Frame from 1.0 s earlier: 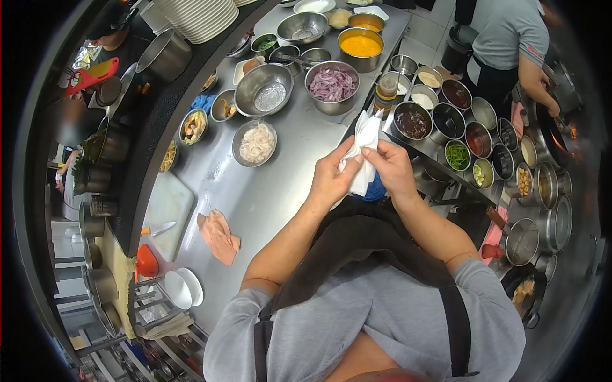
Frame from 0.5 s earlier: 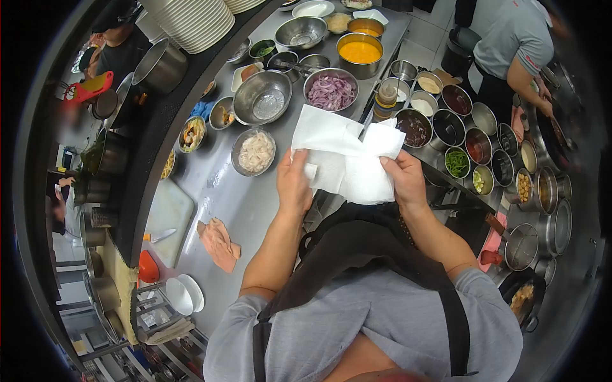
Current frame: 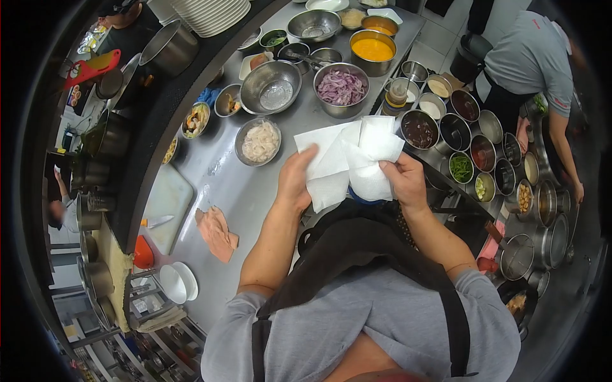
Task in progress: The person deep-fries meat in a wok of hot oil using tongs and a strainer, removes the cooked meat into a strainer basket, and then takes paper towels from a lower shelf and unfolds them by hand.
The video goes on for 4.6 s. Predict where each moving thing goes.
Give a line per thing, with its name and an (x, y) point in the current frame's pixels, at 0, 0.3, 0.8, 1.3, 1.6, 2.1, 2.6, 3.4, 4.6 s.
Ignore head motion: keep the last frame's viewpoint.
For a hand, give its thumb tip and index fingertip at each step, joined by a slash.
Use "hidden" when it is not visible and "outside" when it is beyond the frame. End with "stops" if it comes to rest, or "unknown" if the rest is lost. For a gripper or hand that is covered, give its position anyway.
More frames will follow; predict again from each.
white paper towels: (350, 162) (348, 167) (339, 166) (348, 168) (353, 165) (349, 162) (345, 160) (311, 200) (358, 191)
left hand: (312, 147)/(321, 140) (295, 141)/(301, 137) (260, 141)/(263, 138) (339, 149)/(337, 144) (343, 148)/(345, 147) (339, 152)/(343, 147) (287, 136)/(294, 132) (261, 153)/(268, 152) (350, 172)/(356, 168)
right hand: (383, 163)/(378, 150) (401, 164)/(395, 153) (411, 157)/(402, 152) (377, 160)/(374, 164) (373, 161)/(369, 173) (355, 162)/(351, 158) (398, 153)/(393, 146) (365, 241)/(362, 231) (367, 186)/(361, 186)

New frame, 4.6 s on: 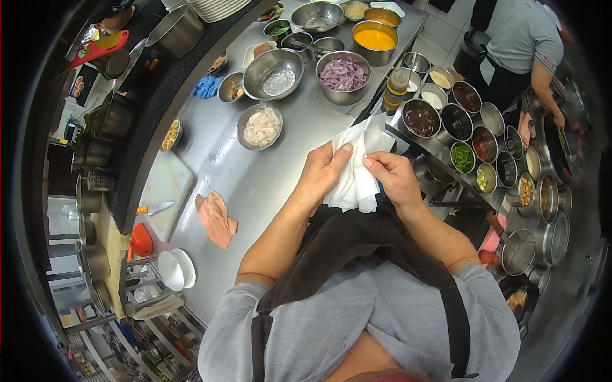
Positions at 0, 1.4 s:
white paper towels: (358, 167) (339, 142)
left hand: (350, 147)/(355, 145) (300, 125)/(307, 120)
right hand: (367, 162)/(360, 163) (386, 149)/(386, 149)

